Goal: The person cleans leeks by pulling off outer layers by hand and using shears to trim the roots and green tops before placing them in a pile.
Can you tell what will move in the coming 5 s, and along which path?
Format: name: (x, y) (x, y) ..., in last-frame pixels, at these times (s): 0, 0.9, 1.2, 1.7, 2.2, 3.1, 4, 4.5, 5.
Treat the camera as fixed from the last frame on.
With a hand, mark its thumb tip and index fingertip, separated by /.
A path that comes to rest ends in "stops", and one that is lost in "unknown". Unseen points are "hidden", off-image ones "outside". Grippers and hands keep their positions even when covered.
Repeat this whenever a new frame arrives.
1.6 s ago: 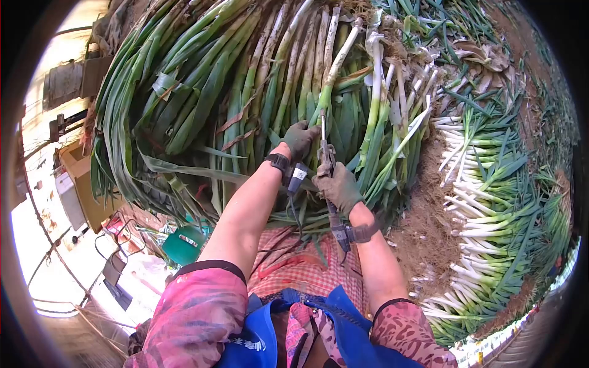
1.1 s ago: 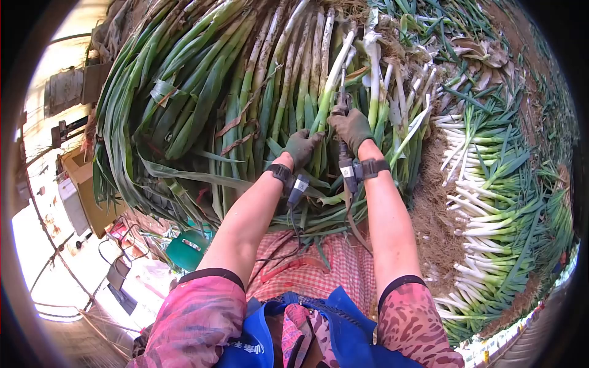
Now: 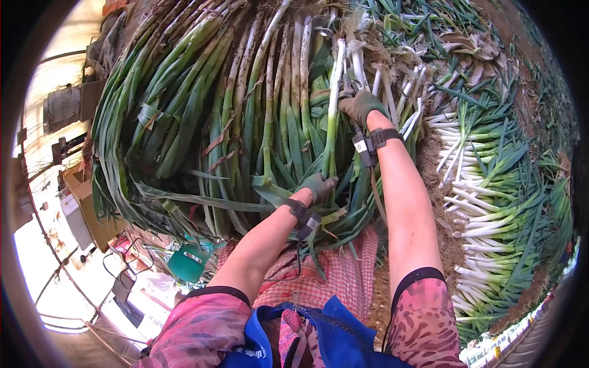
metal shears with air nozzle: (348, 90) (349, 155) (340, 170) (344, 195) (327, 191) (311, 115) (312, 101) (311, 96) (335, 149)
leek: (331, 129) (354, 116) stops
leek: (306, 101) (343, 109) (326, 119) (344, 130) (311, 125) (305, 108) (301, 123) (300, 120) (359, 126)
left hand: (340, 179)/(328, 185) (341, 130)/(330, 119) (328, 152)/(318, 141) (336, 165)/(326, 160) (320, 157)/(313, 152) (322, 159)/(317, 152) (323, 159)/(314, 155) (329, 162)/(321, 155) (299, 137)/(279, 127)
right hand: (339, 105)/(350, 105) (338, 170)/(347, 167) (332, 186)/(341, 185) (341, 207)/(351, 209) (328, 213)/(341, 205) (310, 132)/(323, 130) (310, 119)/(326, 114) (312, 112)/(327, 112) (333, 165)/(344, 163)

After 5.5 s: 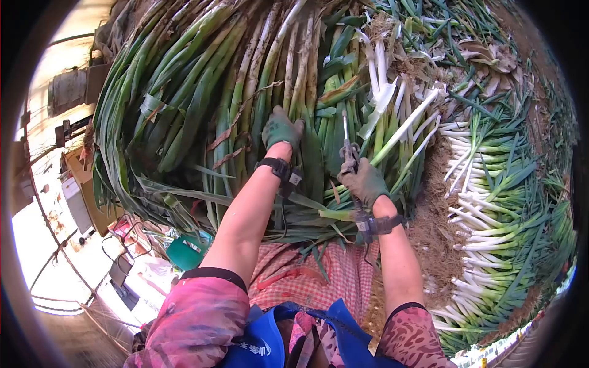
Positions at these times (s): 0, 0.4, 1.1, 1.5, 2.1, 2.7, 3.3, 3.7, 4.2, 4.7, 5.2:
metal shears with air nozzle: (349, 153) (339, 166) (338, 161) (339, 165) (356, 113) (327, 200) (336, 162) (349, 133) (370, 158) (345, 175) (331, 149)
slender leek: (298, 99) (334, 117) (335, 122) (335, 124) (336, 122) (364, 116) stops
slender leek: (286, 99) (328, 115) (328, 120) (327, 123) (327, 124) (330, 131) (333, 139) (335, 137) (365, 150) stops
leek: hidden (313, 102) (313, 102) (313, 102) (313, 102) (313, 102) (313, 102) (313, 102) (313, 102) (335, 119) (321, 114)
thick leek: hidden (300, 110) (300, 110) (300, 110) (300, 110) (300, 110) (300, 110) (300, 110) (300, 110) (318, 111) (312, 104)
left hand: (301, 117)/(283, 111) (328, 143)/(322, 137) (325, 150)/(326, 149) (324, 152)/(326, 152) (325, 154)/(325, 155) (322, 165)/(320, 162) (318, 156)/(321, 158) (324, 159)/(327, 162) (333, 162)/(321, 150) (325, 155)/(310, 141) (319, 149)/(314, 141)
right hand: (341, 169)/(352, 169) (327, 186)/(334, 183) (329, 175)/(340, 178) (331, 175)/(341, 176) (346, 125)/(358, 125) (324, 212)/(336, 207) (330, 173)/(343, 177) (342, 144)/(354, 143) (362, 171)/(374, 167) (336, 187)/(338, 184) (326, 158)/(340, 160)

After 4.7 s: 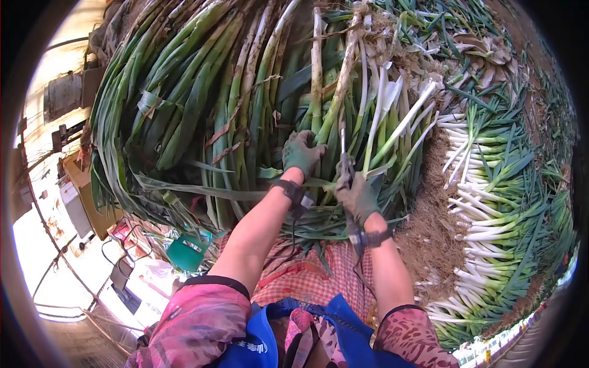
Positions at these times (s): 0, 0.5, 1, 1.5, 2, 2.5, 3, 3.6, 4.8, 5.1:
metal shears with air nozzle: (345, 166) (330, 140) (333, 118) (333, 145) (332, 80) (375, 147) (346, 170) (328, 170) (333, 64) (327, 74)
leek: (333, 110) (319, 106) (318, 101) (320, 106) (321, 111) (368, 128) stops
thick leek: (316, 103) (310, 96) (310, 96) (310, 96) (310, 96) (315, 107) (335, 113) (319, 105) (326, 117) (327, 122)
left hand: (324, 148)/(309, 134) (317, 142)/(313, 134) (318, 141)/(312, 134) (319, 143)/(318, 140) (321, 144)/(320, 142) (320, 135)/(300, 126) (334, 163)/(316, 156) (326, 141)/(325, 138) (326, 156)/(330, 156) (330, 156)/(333, 157)
right hand: (337, 178)/(338, 176) (325, 149)/(339, 151) (327, 128)/(343, 129) (329, 158)/(338, 159) (327, 96)/(339, 97) (366, 163)/(376, 160) (337, 182)/(349, 182) (326, 181)/(337, 182) (326, 82)/(339, 81) (324, 89)/(337, 90)

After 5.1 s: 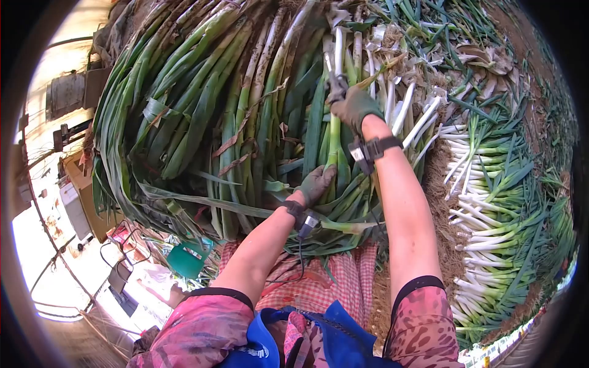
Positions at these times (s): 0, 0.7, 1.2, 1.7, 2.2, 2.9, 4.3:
metal shears with air nozzle: (336, 88) (349, 154) (338, 162) (335, 200) (332, 218) (335, 186) (343, 137)
thick leek: (334, 136) (384, 155) stops
bunch of unpeeled leeks: (254, 112) (262, 103) (303, 119) stops
left hand: (336, 170)/(338, 170) (267, 129)/(248, 123) (270, 134)/(251, 125) (317, 180)/(311, 171) (333, 180)/(331, 169) (321, 174)/(323, 168) (332, 172)/(331, 157)
right hand: (333, 104)/(345, 104) (337, 169)/(346, 166) (326, 180)/(333, 174) (327, 216)/(338, 216) (325, 233)/(338, 231) (329, 201)/(340, 200) (331, 152)/(334, 147)

